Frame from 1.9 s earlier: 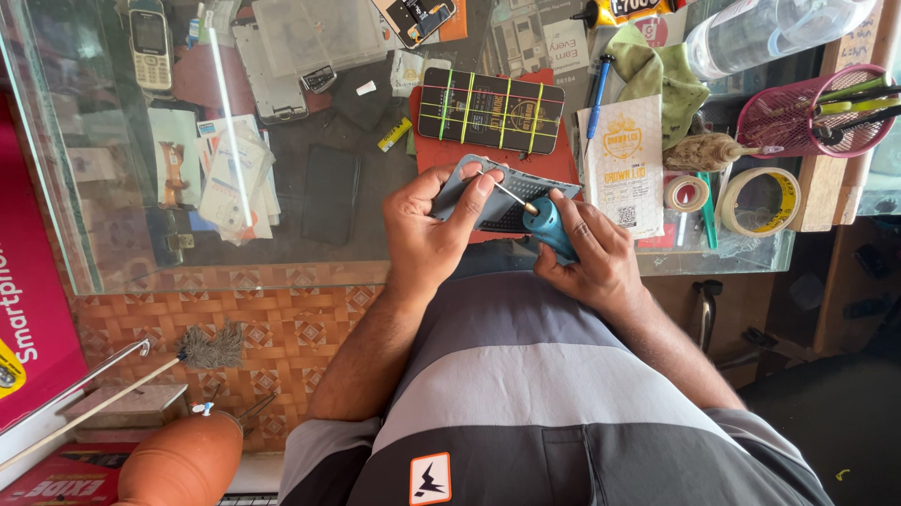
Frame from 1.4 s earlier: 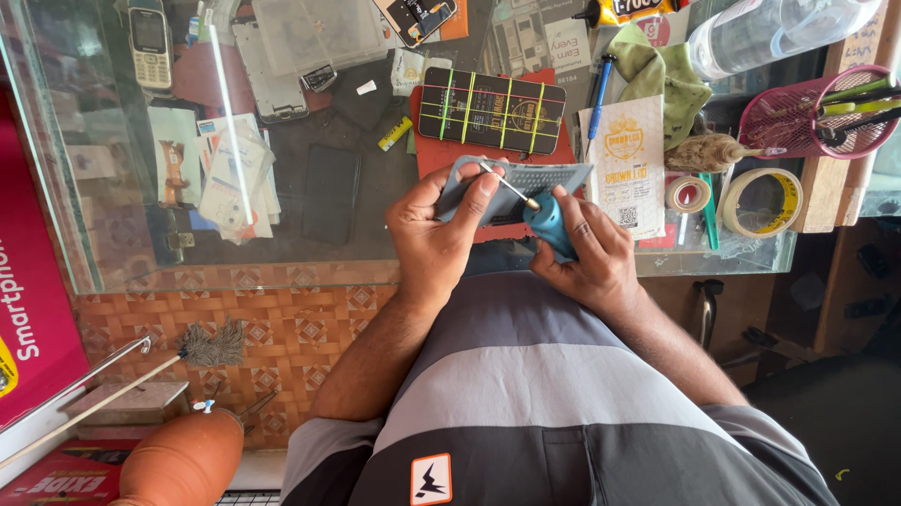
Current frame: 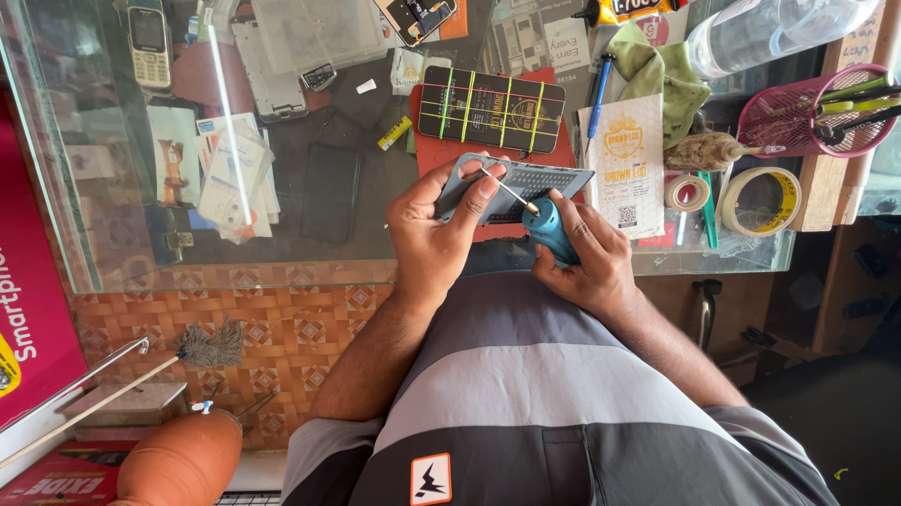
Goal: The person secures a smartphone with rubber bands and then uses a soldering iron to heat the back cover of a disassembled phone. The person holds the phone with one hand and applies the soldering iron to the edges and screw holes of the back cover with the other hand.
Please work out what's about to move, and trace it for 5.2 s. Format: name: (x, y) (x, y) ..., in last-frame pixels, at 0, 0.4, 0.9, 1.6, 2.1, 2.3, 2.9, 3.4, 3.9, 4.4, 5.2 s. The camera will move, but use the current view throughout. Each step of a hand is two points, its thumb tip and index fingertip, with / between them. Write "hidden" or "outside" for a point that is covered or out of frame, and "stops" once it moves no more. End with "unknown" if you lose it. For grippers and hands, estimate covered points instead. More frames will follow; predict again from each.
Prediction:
gray phone back cover: (514, 191) (518, 186) (515, 182) (516, 180) (467, 130) (476, 138) (534, 160) (538, 158) (540, 139) (537, 156) (527, 150)
blue soldering-style tool with metal tip: (545, 225) (541, 222) (546, 227) (541, 223) (578, 214) (555, 227) (534, 234) stops
left hand: (487, 184)/(483, 163) (491, 181)/(488, 168) (480, 173)/(479, 160) (481, 176)/(482, 167) (415, 155)/(395, 124) (442, 169)/(409, 132) (484, 179)/(489, 141) (493, 172)/(502, 145) (495, 173)/(493, 143) (501, 175)/(497, 154) (481, 151)/(486, 138)
right hand: (545, 241)/(557, 190) (542, 239)/(556, 189) (544, 243)/(557, 191) (541, 241)/(554, 186) (575, 232)/(584, 172) (557, 248)/(559, 184) (532, 251)/(541, 197) (530, 251)/(541, 200) (530, 247)/(542, 196) (533, 244)/(549, 194) (543, 246)/(519, 226)

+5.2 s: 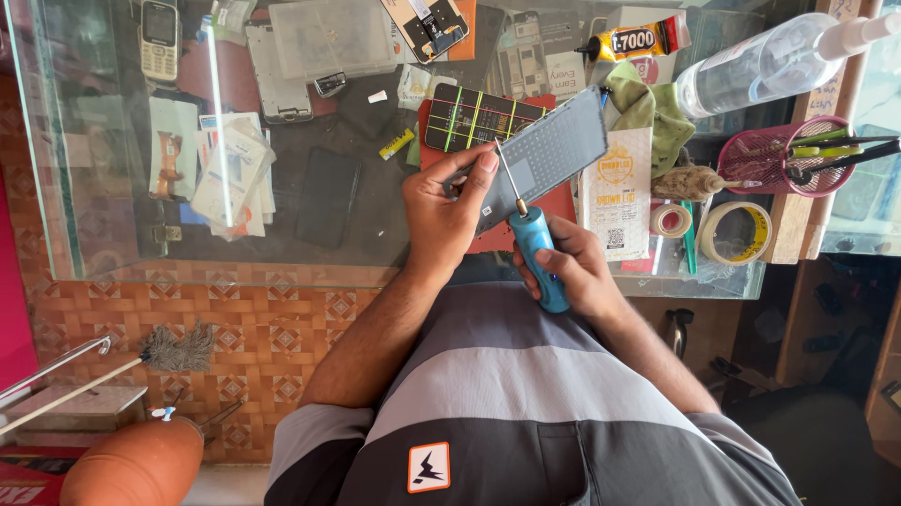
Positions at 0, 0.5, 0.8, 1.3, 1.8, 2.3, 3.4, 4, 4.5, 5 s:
gray phone back cover: (532, 162) (543, 158) (547, 162) (547, 167) (540, 155) (542, 159) (545, 163) (545, 163) (532, 163) (477, 134)
blue soldering-style tool with metal tip: (534, 239) (532, 235) (535, 239) (535, 238) (547, 227) (532, 238) (534, 239) (536, 238) (552, 227) (539, 232)
left hand: (490, 158)/(494, 147) (506, 174)/(514, 142) (509, 179)/(515, 150) (509, 180)/(514, 150) (502, 178)/(503, 149) (501, 181)/(501, 151) (511, 177)/(506, 159) (514, 179)/(509, 158) (496, 175)/(495, 157) (430, 152)/(433, 136)
right hand: (540, 253)/(517, 234) (524, 256)/(533, 206) (529, 260)/(536, 210) (530, 257)/(538, 209) (537, 241)/(558, 198) (525, 256)/(538, 210) (526, 257)/(543, 209) (528, 257)/(539, 209) (542, 242)/(562, 198) (532, 251)/(545, 205)

